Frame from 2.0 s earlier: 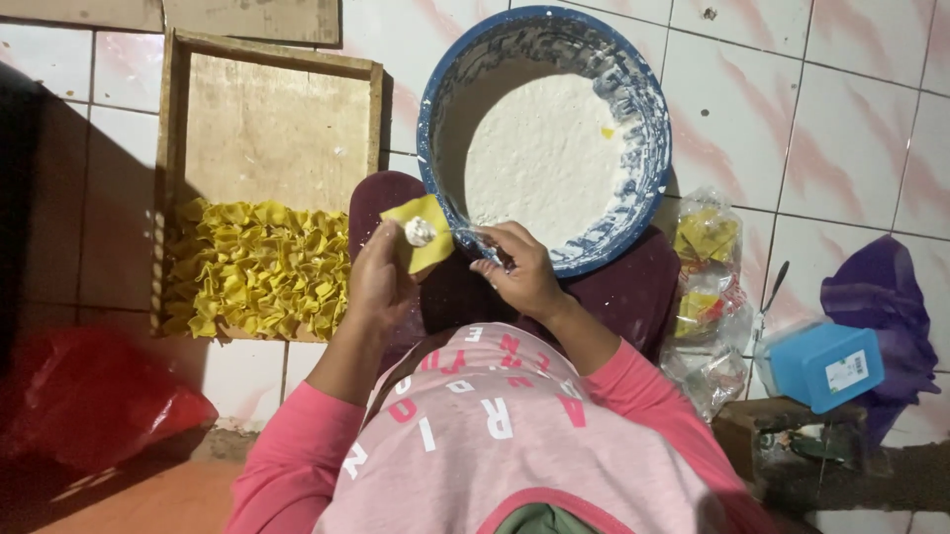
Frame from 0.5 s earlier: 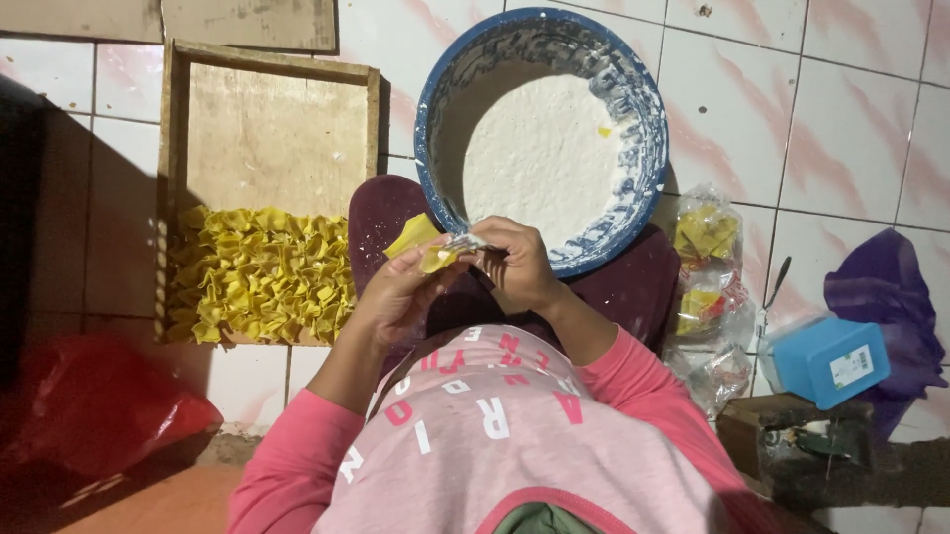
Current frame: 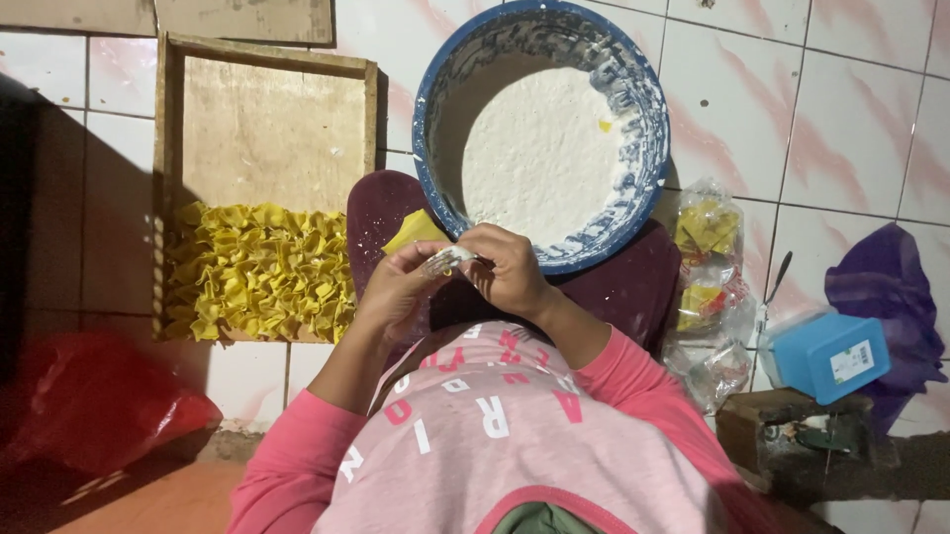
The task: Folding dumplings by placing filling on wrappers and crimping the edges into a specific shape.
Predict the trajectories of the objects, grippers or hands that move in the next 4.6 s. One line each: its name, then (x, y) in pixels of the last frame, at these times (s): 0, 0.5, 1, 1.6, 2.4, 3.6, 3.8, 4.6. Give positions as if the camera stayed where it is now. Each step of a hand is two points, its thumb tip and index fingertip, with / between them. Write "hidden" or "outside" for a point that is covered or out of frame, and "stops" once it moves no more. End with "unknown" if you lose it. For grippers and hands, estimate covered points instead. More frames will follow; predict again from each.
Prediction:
metal fork: (466, 257) (487, 246) (480, 243) (460, 239) (488, 197) (479, 199) (476, 199) (468, 201)
left hand: (447, 263)/(447, 246) (435, 259)/(438, 245) (447, 259)/(442, 243) (451, 268)/(445, 234) (242, 338)/(236, 344) (264, 322)/(252, 316) (327, 305)/(319, 300) (357, 291)/(352, 284)
right hand: (455, 257)/(449, 252) (470, 252)/(469, 246) (445, 279)/(456, 250) (455, 249)/(451, 249) (478, 207)/(486, 203) (473, 207)/(477, 205) (471, 206)/(476, 206) (464, 209)/(469, 210)

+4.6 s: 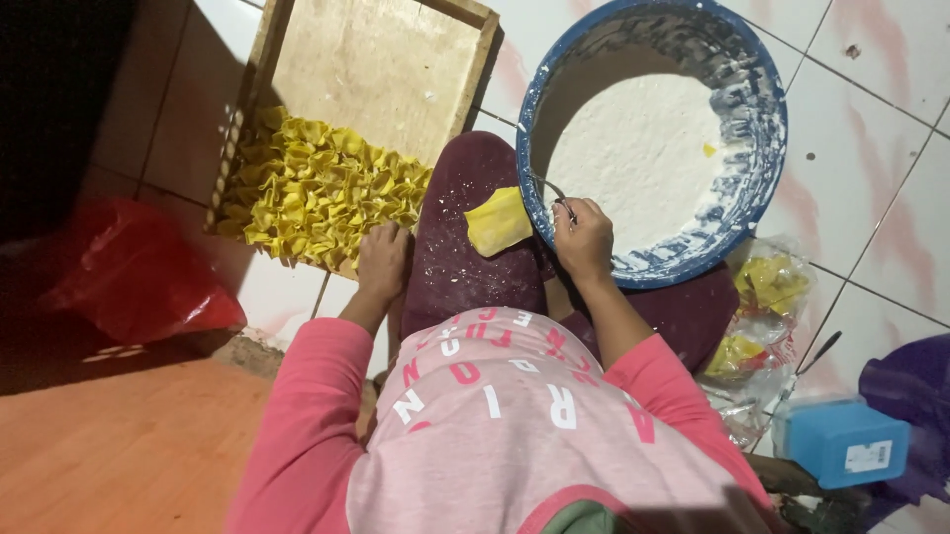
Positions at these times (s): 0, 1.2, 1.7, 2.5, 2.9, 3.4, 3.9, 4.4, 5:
metal fork: (561, 199) (555, 198) (560, 204) (525, 210) (517, 203) (528, 207) (525, 211) (525, 215) (532, 210)
stack of yellow wrappers: (499, 221) (499, 221) (496, 199) (486, 218) (481, 213) (489, 206) stops
wooden tray of dumplings: (353, 125) (332, 200) (358, 202) stops
left hand: (407, 250)/(405, 242) (381, 313)/(380, 310) (507, 236)/(509, 211) (467, 208)/(472, 202) (435, 199)/(437, 190) (494, 233)/(499, 226) (500, 224)/(500, 227) (510, 232)/(510, 235) (491, 229)/(497, 233)
right hand: (555, 205)/(559, 207) (551, 206)/(553, 211) (555, 211)/(555, 215) (515, 224)/(516, 223) (501, 222)/(503, 211) (506, 220)/(510, 220) (508, 226)/(508, 229) (508, 228)/(509, 233) (510, 229)/(516, 232)

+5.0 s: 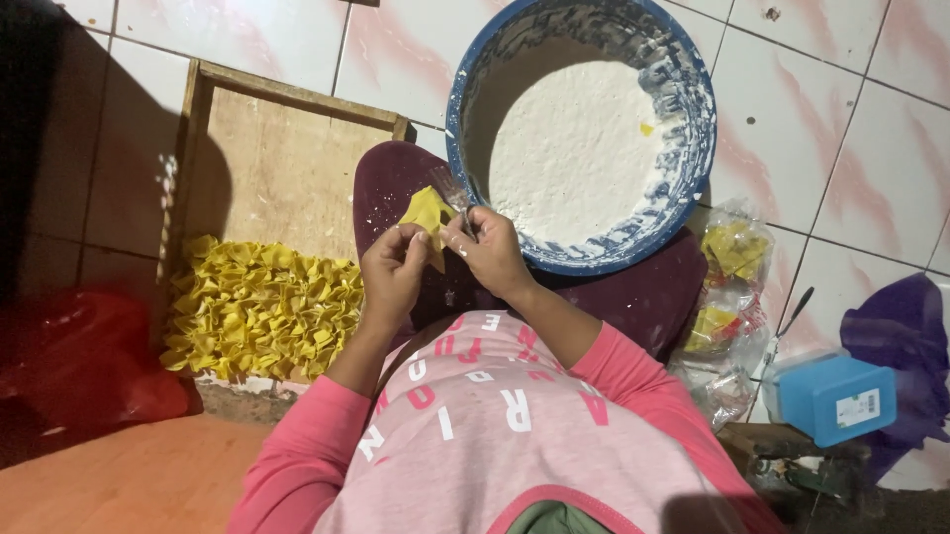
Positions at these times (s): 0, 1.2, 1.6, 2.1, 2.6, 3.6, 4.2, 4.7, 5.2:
left hand: (425, 237)/(432, 239) (418, 241)/(422, 236) (425, 238)/(425, 235) (421, 238)/(422, 233) (428, 242)/(417, 229) (422, 239)/(417, 229) (386, 231)/(391, 229) (293, 221)/(300, 233) (394, 228)/(386, 216)
right hand: (442, 233)/(450, 235) (434, 234)/(432, 226) (434, 238)/(431, 236) (432, 235)/(432, 230) (425, 235)/(424, 228) (421, 227)/(425, 225) (427, 219)/(435, 222) (436, 217)/(452, 213) (437, 230)/(439, 230)

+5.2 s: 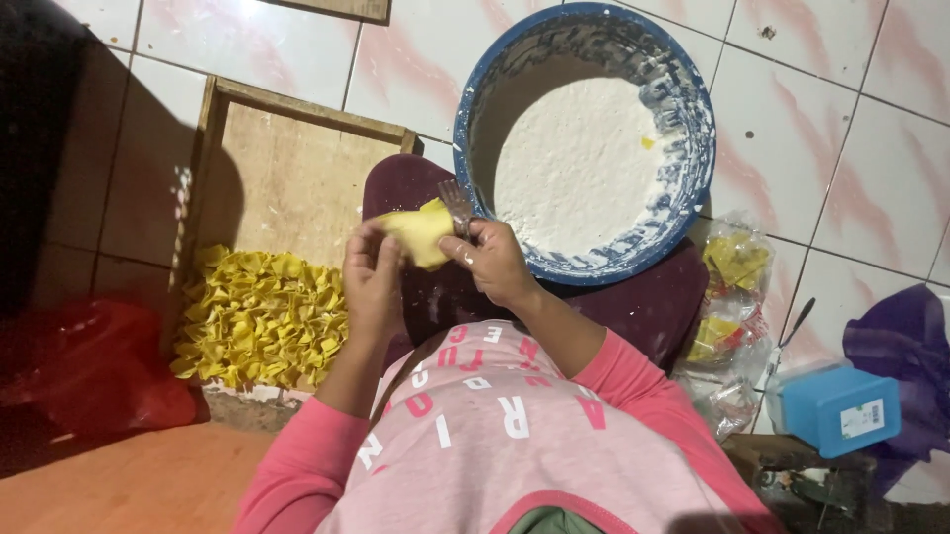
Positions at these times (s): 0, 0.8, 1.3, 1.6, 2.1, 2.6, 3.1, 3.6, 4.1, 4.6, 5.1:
metal fork: (462, 217) (486, 228) (548, 201) (506, 221) (496, 222) (492, 222) (494, 225) (464, 211) (463, 221) (461, 226) (503, 202)
yellow dumpling wrapper: hidden (452, 225) (517, 198) (473, 233) (466, 252) (452, 252) (453, 230) (365, 229) (417, 248) (429, 253) (373, 233)
left hand: (396, 238)/(388, 226) (377, 223)/(379, 221) (400, 231)/(402, 231) (434, 231)/(438, 223) (455, 247)/(462, 241) (468, 252)/(465, 247) (430, 239)/(431, 238) (332, 230)/(334, 226) (383, 231)/(390, 228) (422, 246)/(437, 271) (330, 239)/(343, 244)
right hand: (438, 240)/(440, 240) (464, 229)/(466, 236) (526, 203)/(529, 205) (473, 242)/(483, 236) (466, 240)/(473, 246) (466, 242)/(470, 250) (476, 226)/(474, 236) (444, 227)/(451, 224) (437, 242)/(435, 231) (435, 249)/(435, 240) (477, 218)/(478, 215)

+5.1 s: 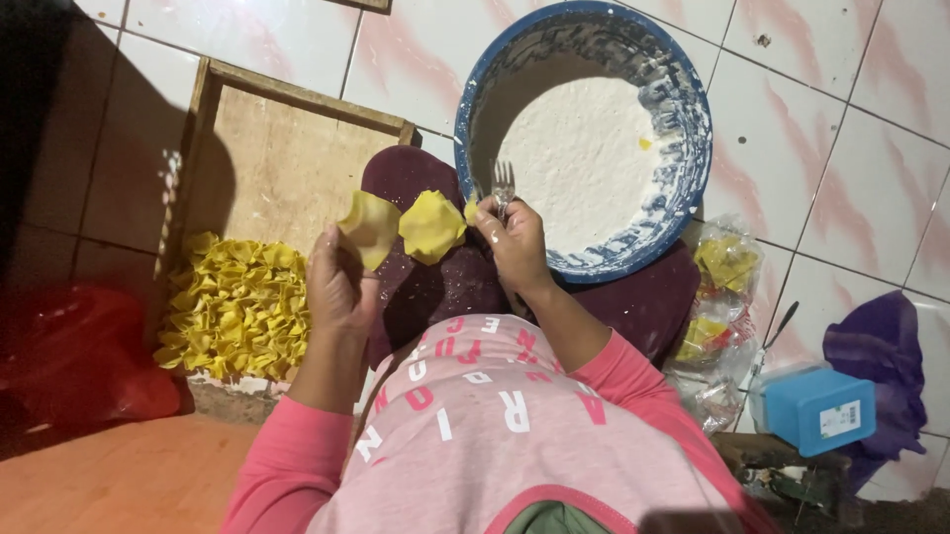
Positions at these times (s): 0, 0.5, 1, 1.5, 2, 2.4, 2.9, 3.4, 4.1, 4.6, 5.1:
metal fork: (503, 200) (482, 213) (549, 246) (540, 244) (545, 239) (538, 247) (528, 244) (492, 249) (489, 265) stops
yellow dumpling wrapper: (370, 227) (408, 233) (417, 243) (423, 245) (426, 246) (432, 247) (453, 241) (457, 244) (463, 264) (456, 275) (465, 269)
left hand: (324, 233)/(338, 237) (370, 231)/(390, 214) (379, 239)/(399, 226) (387, 231)/(413, 220) (389, 238)/(406, 227) (392, 231)/(415, 223) (414, 229)/(431, 222) (420, 229)/(438, 222) (443, 230)/(472, 248) (449, 243)/(469, 237) (465, 265)/(468, 249)
right hand: (476, 215)/(477, 212) (472, 223)/(463, 213) (575, 246)/(557, 236) (550, 235)/(559, 246) (565, 241)/(566, 249) (560, 254)/(551, 254) (543, 258)/(536, 249) (509, 265)/(506, 256) (479, 269)/(478, 261) (478, 269)/(479, 258) (473, 272)/(472, 266)

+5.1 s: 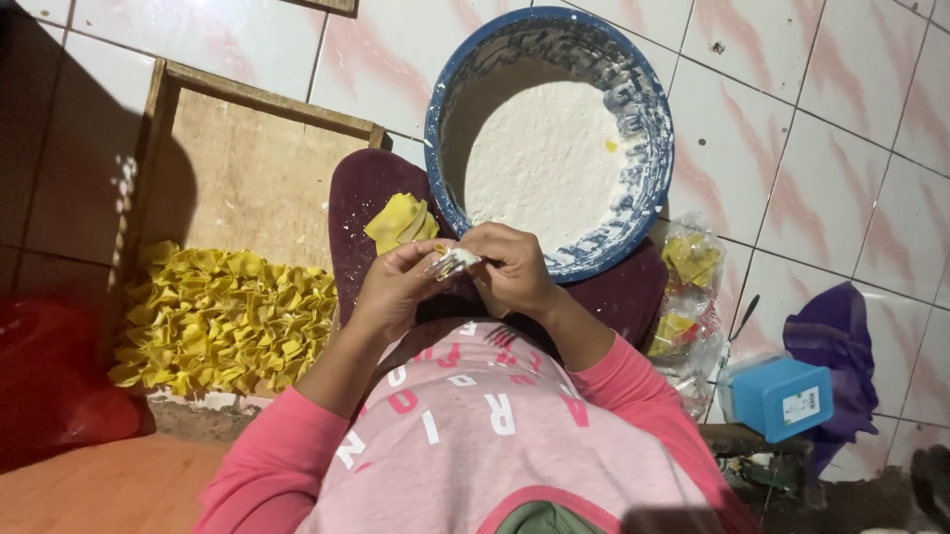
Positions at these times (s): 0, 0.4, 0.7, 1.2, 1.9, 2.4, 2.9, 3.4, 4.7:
metal fork: (465, 260) (459, 261) (458, 246) (483, 225) (457, 227) (490, 214) (490, 216) (489, 211) (431, 206)
yellow dumpling wrapper: (444, 261) (441, 268) (442, 266) (454, 261) (442, 247) (306, 256) (328, 253) hidden hidden
left hand: (443, 257)/(446, 242) (446, 265)/(443, 249) (438, 262)/(438, 250) (445, 266)/(443, 250) (448, 265)/(441, 246) (314, 262)/(305, 251) (331, 257)/(321, 259) (336, 243)/(327, 225) (418, 240)/(407, 231)
right hand: (452, 262)/(451, 257) (445, 262)/(447, 257) (451, 259)/(451, 247) (471, 245)/(467, 253) (452, 255)/(448, 252) (484, 222)/(489, 215) (484, 216)/(490, 216) (488, 217)/(494, 219) (443, 229)/(438, 212)

